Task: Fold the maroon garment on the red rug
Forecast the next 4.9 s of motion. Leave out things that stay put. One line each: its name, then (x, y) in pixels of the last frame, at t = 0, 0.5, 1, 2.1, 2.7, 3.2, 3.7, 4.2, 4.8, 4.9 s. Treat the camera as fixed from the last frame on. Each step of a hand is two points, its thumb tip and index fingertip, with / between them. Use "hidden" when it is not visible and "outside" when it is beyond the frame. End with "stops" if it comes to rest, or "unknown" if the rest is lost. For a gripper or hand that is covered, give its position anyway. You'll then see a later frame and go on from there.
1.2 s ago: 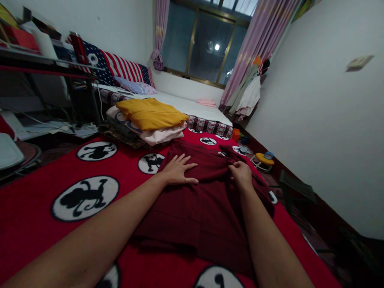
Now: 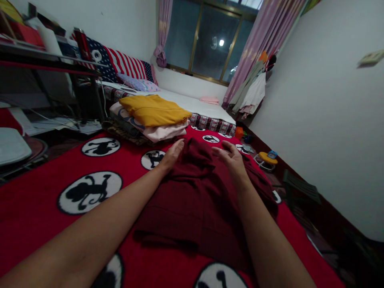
maroon long-sleeved garment: (201, 200) (202, 200) (202, 201) (215, 201) (201, 202) (204, 203) (202, 201) (199, 197) (197, 195) (196, 194)
left hand: (184, 143)/(186, 140) (190, 160)/(192, 154) (190, 148)/(192, 152) (190, 159)/(187, 160) (195, 168)/(195, 157) (196, 168)/(195, 158) (196, 164)/(195, 156) (162, 134)/(161, 127) (183, 166)/(182, 160) (184, 166)/(182, 160)
right hand: (220, 151)/(222, 144) (210, 168)/(208, 163) (203, 163)/(199, 158) (149, 199)/(149, 198) (213, 153)/(210, 152) (241, 163)/(248, 161) unknown

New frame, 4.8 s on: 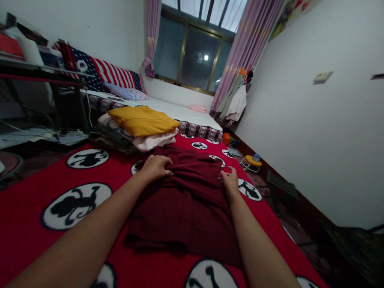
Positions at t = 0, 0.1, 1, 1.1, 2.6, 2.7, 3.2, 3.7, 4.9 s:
left hand: (173, 173)/(172, 167) (174, 173)/(172, 167) (168, 158)/(170, 155) (176, 173)/(181, 167) (179, 169)/(183, 169) (179, 170)/(184, 170) (169, 161)/(169, 155) (165, 153)/(164, 154) (181, 165)/(182, 166)
right hand: (221, 172)/(225, 166) (222, 172)/(226, 164) (199, 166)/(199, 160) (199, 168)/(199, 165) (210, 168)/(210, 163) (210, 166)/(209, 163) (202, 160)/(204, 153) (204, 161)/(209, 155) (215, 174)/(217, 176)

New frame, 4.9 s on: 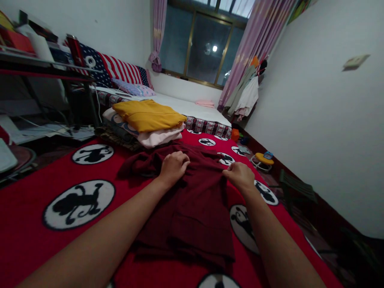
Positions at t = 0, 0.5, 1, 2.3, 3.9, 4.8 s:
maroon long-sleeved garment: (191, 202) (190, 202) (191, 202) (180, 203) (192, 200) (193, 205)
left hand: (188, 162)/(188, 163) (179, 161)/(176, 150) (179, 158)/(181, 155) (168, 171)/(175, 175) (194, 128)/(194, 131) (178, 173)/(169, 150)
right hand: (225, 173)/(226, 175) (217, 162)/(219, 154) (204, 159)/(206, 152) (182, 176)/(185, 164) (240, 151)/(218, 155) (233, 152)/(232, 146)

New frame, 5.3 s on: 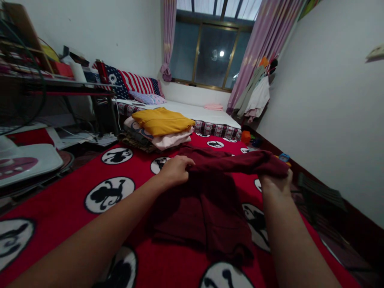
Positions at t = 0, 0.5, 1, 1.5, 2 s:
left hand: (184, 173)/(194, 168) (194, 174)/(192, 179) (185, 161)/(183, 156) (191, 175)/(195, 174) (194, 171)/(195, 158)

